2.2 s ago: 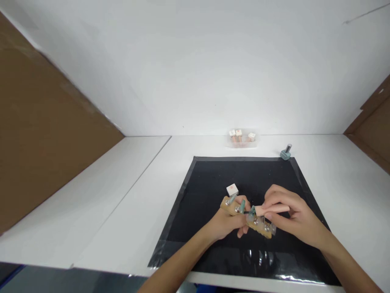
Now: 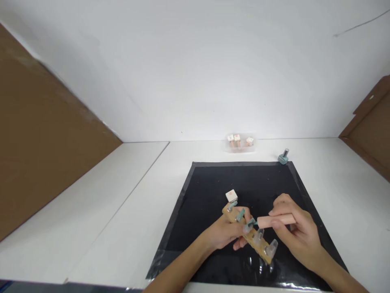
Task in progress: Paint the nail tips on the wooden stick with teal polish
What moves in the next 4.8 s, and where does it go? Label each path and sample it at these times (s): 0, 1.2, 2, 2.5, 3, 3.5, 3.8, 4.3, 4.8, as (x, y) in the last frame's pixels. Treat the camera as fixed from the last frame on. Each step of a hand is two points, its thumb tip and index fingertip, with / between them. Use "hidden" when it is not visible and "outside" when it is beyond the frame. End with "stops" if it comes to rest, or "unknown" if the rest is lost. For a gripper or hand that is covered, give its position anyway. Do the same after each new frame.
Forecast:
left hand: (251, 228)/(245, 227) (252, 230)/(246, 229) (256, 231)/(248, 230) (256, 233)/(250, 230) (258, 236)/(252, 231) (257, 240)/(251, 233) (257, 237)/(250, 232) (255, 233)/(247, 231) (256, 232)/(245, 228)
right hand: (270, 215)/(271, 223) (276, 214)/(276, 223) (277, 221)/(273, 225) (272, 216)/(275, 226) (270, 209)/(272, 223) (270, 209)/(273, 220) (271, 214)/(274, 225) (270, 220)/(272, 229) (273, 221)/(273, 229)

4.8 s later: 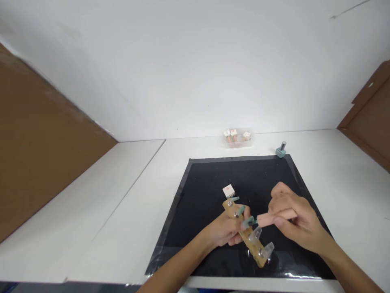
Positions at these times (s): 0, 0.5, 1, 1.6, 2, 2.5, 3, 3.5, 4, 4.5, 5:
wooden stick with nail tips: (245, 232) (247, 231) (247, 231) (246, 230) (247, 231) (247, 229) (250, 225) (250, 224) (252, 226) stops
polish brush with pink handle: (275, 217) (272, 215) (273, 217) (271, 214) (268, 216) (277, 205) (275, 194) (279, 206) (278, 207) (275, 214) (277, 207)
left hand: (251, 227)/(241, 223) (249, 225)/(241, 221) (248, 225)/(244, 220) (249, 221)/(242, 219) (249, 222)/(245, 218) stops
right hand: (267, 214)/(267, 223) (265, 213)/(267, 225) (265, 216)/(267, 224) (264, 212)/(267, 225) (261, 215)/(263, 225) (273, 200)/(274, 209) (275, 193)/(271, 192) (271, 198)/(280, 210) (269, 200)/(275, 215) (266, 205)/(272, 217) (266, 202)/(272, 214)

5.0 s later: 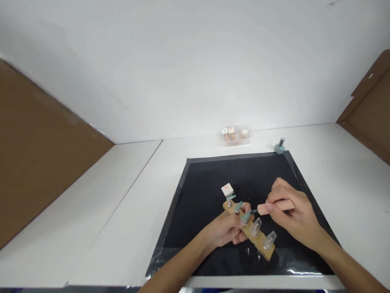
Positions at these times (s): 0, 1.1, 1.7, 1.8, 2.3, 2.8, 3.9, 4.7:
left hand: (247, 224)/(244, 218) (245, 225)/(248, 217) (247, 229)/(247, 220) (248, 230)/(248, 220) (248, 229)/(249, 221) (248, 231)/(248, 223) (245, 236)/(247, 228) (239, 232)/(244, 220)

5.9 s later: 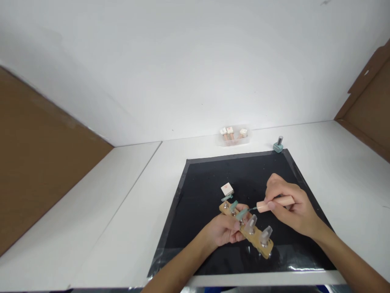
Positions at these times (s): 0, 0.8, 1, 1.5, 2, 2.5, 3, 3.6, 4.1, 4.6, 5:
wooden stick with nail tips: (244, 227) (245, 228) (245, 229) (248, 224) (245, 220) (247, 217) (251, 224) (253, 225) (255, 227) (255, 227) (252, 225)
polish brush with pink handle: (273, 204) (270, 204) (274, 201) (274, 200) (275, 191) (268, 187) (258, 192) (262, 196) (261, 198) (261, 202) (272, 188)
left hand: (239, 228)/(241, 220) (239, 229)/(240, 222) (240, 230)/(242, 225) (253, 234)/(249, 227) (249, 220)/(246, 224) (252, 222)/(249, 220) (251, 230)/(252, 224) (254, 231)/(254, 215) (255, 226)/(257, 218) (254, 218)/(255, 221) (255, 223)/(251, 217)
right hand: (264, 200)/(268, 212) (262, 198)/(267, 210) (264, 195)/(269, 207) (266, 189)/(274, 203) (269, 182)/(273, 193) (261, 193)/(252, 191) (253, 213)/(248, 203) (263, 213)/(254, 213) (260, 221)/(254, 216) (261, 220)/(254, 219) (266, 195)/(257, 193)

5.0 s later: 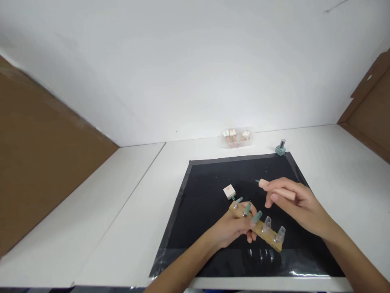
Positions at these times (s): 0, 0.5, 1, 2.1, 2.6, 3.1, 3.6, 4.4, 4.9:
wooden stick with nail tips: (255, 226) (245, 217) (247, 217) (246, 218) (246, 218) (244, 218) (247, 220) stops
polish brush with pink handle: (275, 190) (267, 206) (271, 205) (271, 207) (270, 204) (270, 197) (270, 206) (270, 208) (274, 205)
left hand: (258, 223)/(254, 218) (254, 230)/(244, 218) (251, 230)/(246, 219) (252, 228)/(249, 221) (252, 230)/(248, 222) (249, 230)/(246, 222) (252, 237)/(245, 220) (249, 223)/(242, 219) (250, 225)/(243, 220)
right hand: (269, 196)/(261, 194) (266, 204)/(259, 215) (267, 201)/(263, 213) (259, 207)/(266, 219) (259, 205)/(267, 217) (261, 203)/(264, 214) (267, 208)/(264, 217) (271, 207)/(258, 210) (271, 205)/(260, 210)

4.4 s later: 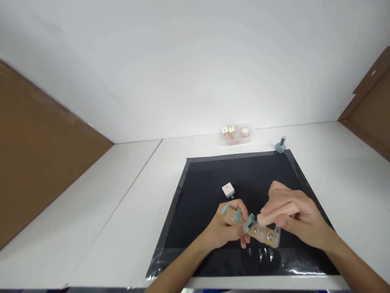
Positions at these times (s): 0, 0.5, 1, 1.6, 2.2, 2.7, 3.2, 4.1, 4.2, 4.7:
wooden stick with nail tips: (248, 226) (248, 226) (247, 225) (251, 230) (254, 232) (253, 232) (251, 232) (248, 232) (248, 230) (253, 231)
polish brush with pink handle: (276, 214) (281, 210) (278, 206) (276, 214) (280, 218) (278, 220) (279, 210) (274, 225) (280, 210) (276, 216)
left hand: (251, 227)/(243, 222) (252, 229)/(244, 223) (251, 227)/(245, 221) (255, 240)/(247, 225) (258, 248)/(250, 228) (257, 247)/(249, 227) (254, 242)/(246, 227) (251, 236)/(243, 225) (251, 236)/(244, 225) (256, 241)/(247, 224)
right hand: (277, 213)/(262, 216) (278, 211)/(264, 215) (275, 211)/(262, 213) (270, 214)/(264, 221) (270, 214)/(269, 225) (272, 219)/(266, 225) (274, 211)/(263, 216) (272, 227)/(259, 228) (271, 213)/(261, 220) (269, 214)/(266, 224)

